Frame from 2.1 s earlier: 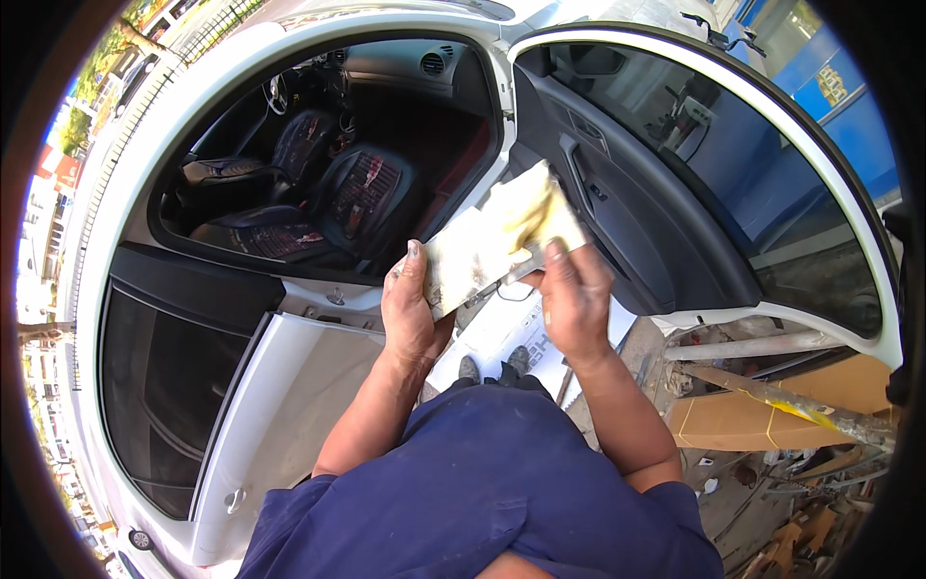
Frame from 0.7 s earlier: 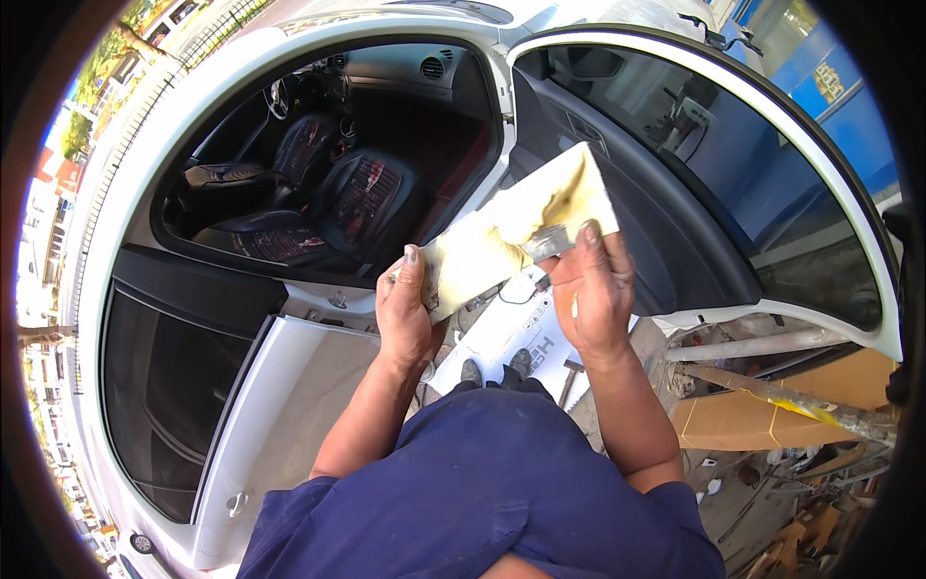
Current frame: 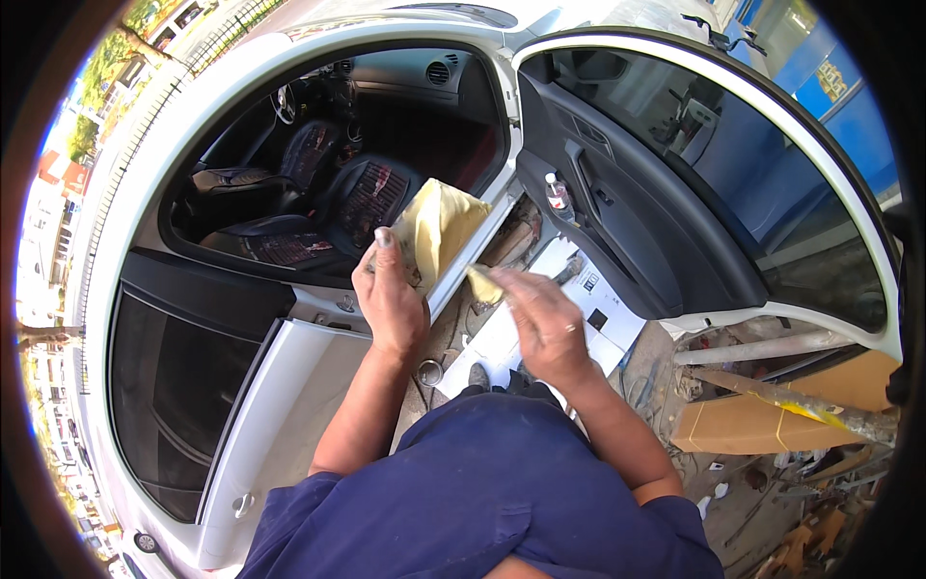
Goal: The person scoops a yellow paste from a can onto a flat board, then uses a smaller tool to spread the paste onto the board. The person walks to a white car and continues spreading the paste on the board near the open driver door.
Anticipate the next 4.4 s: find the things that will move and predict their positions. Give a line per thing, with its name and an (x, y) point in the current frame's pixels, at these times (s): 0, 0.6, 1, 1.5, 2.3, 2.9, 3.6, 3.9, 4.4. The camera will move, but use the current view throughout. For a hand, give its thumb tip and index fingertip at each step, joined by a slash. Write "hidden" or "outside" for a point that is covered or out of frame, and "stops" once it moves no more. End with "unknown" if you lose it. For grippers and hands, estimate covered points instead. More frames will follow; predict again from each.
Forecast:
flat mixing board with yellow paste: (434, 236) (445, 231) (473, 265) (452, 230) (451, 233) (480, 250) (472, 230) (485, 247) (481, 247)
metal putty spreader: (485, 284) (546, 252) (531, 261) (491, 272) (561, 231) (559, 227) (486, 272) (576, 203) (558, 210)
left hand: (387, 234)/(419, 228) (402, 237)/(435, 230) (424, 241)/(461, 247) (403, 225)/(440, 224) (406, 235)/(442, 232) (425, 231)/(460, 235) (444, 233)/(461, 220) (423, 229)/(463, 229) (426, 230)/(466, 232)
right hand: (517, 295)/(501, 269) (564, 270)/(553, 242) (547, 277)/(534, 245) (509, 296)/(487, 277) (578, 257)/(567, 233) (576, 260)/(566, 228) (511, 293)/(489, 272) (594, 230)/(584, 194) (575, 243)/(559, 209)

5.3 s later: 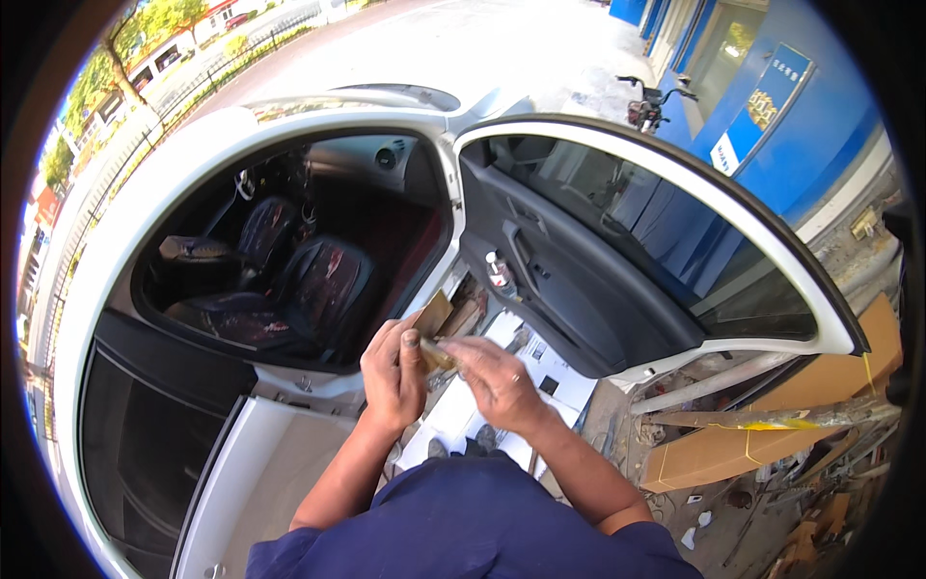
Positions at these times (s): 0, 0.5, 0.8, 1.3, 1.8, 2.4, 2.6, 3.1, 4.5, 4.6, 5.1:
flat mixing board with yellow paste: (431, 318) (434, 341) (426, 340) (408, 319) (398, 313) (429, 333) (432, 321) (449, 332) (416, 313) (426, 320) (415, 313)
metal putty spreader: (438, 353) (499, 306) (475, 314) (454, 331) (455, 351) (501, 335) (451, 337) (491, 322) (438, 366) (486, 336) (453, 365)
left hand: (411, 328)/(421, 313) (384, 323)/(418, 325) (378, 322)/(413, 320) (374, 322)/(401, 317) (361, 318)/(389, 305) (378, 318)/(414, 321) (389, 321)/(421, 327) (431, 353)/(436, 330) (371, 313)/(403, 311) (389, 325)/(410, 316) (383, 322)/(405, 306)
right hand: (465, 363)/(450, 342) (509, 329)/(497, 302) (498, 341)/(485, 316) (481, 352)/(465, 329) (488, 360)/(475, 339) (502, 345)/(487, 322) (464, 365)/(439, 345) (499, 336)/(488, 315) (471, 372)/(456, 354) (499, 349)/(488, 327) (488, 370)/(472, 352)

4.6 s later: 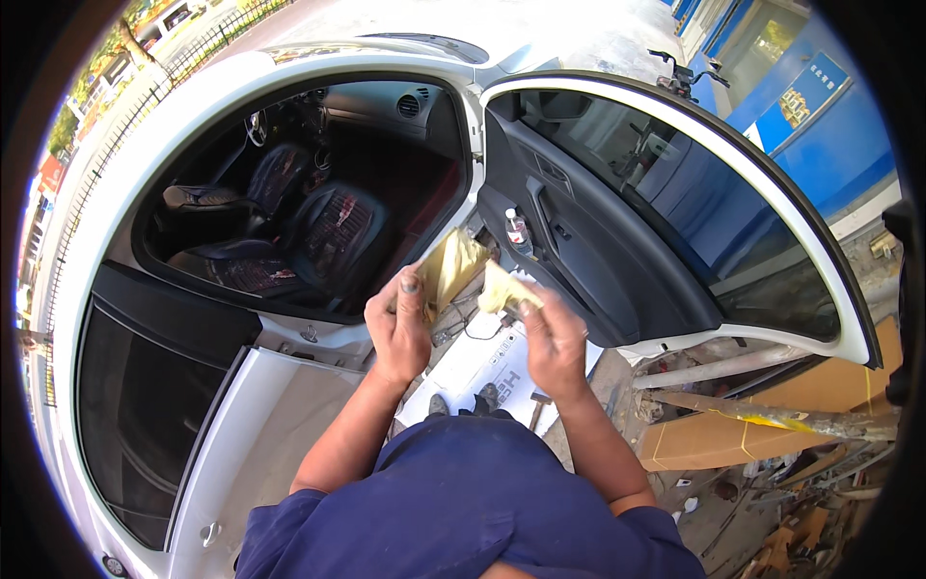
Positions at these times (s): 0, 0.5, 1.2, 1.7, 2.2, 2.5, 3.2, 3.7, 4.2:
flat mixing board with yellow paste: (447, 269) (436, 261) (443, 286) (462, 278) (452, 289) (457, 300) (438, 268) (467, 287) (438, 271)
metal putty spreader: (509, 291) (472, 320) (495, 266) (483, 284) (554, 257) (510, 294) (456, 318) (506, 284) (552, 266)
left hand: (407, 273)/(428, 264) (401, 268)/(424, 253) (402, 267)/(435, 273) (438, 287)/(446, 271) (396, 270)/(432, 273) (415, 274)/(451, 276) (386, 263)/(426, 261) (451, 297)/(461, 273) (386, 264)/(421, 253)
right hand: (522, 305)/(513, 281) (509, 327)/(494, 306) (508, 307)/(491, 282) (500, 306)/(491, 278) (570, 279)/(564, 246) (521, 309)/(510, 277) (490, 339)/(468, 322) (520, 297)/(507, 276) (564, 285)/(554, 256)

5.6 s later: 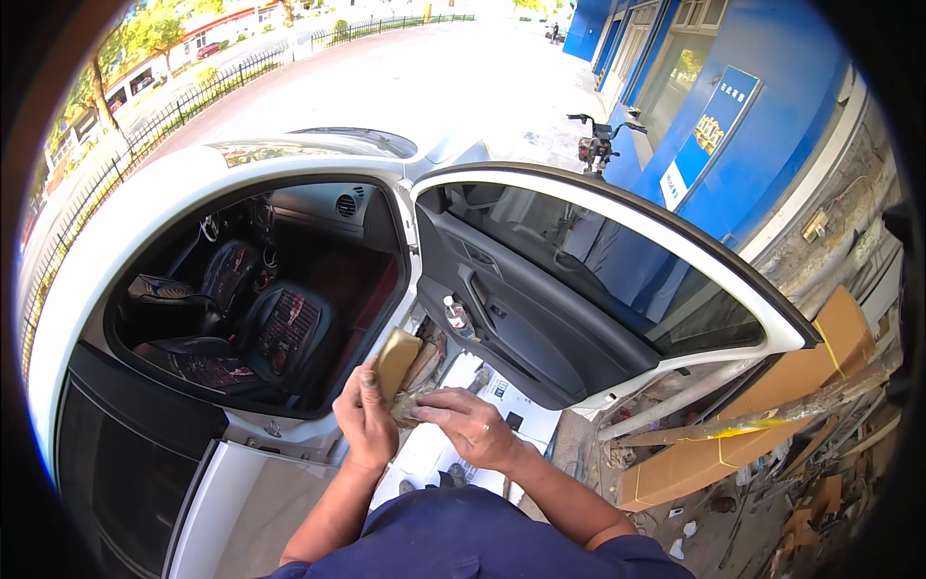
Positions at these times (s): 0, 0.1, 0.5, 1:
flat mixing board with yellow paste: (394, 365) (377, 364) (404, 389) (393, 366)
metal putty spreader: (415, 404) (426, 393) (451, 385) (413, 402)
left hand: (365, 372)/(379, 356) (344, 369)/(367, 355) (359, 369)/(391, 369) (348, 363)/(383, 361)
right hand: (440, 414)/(420, 399) (459, 399)/(444, 378) (461, 393)/(447, 370) (431, 425)/(401, 413)

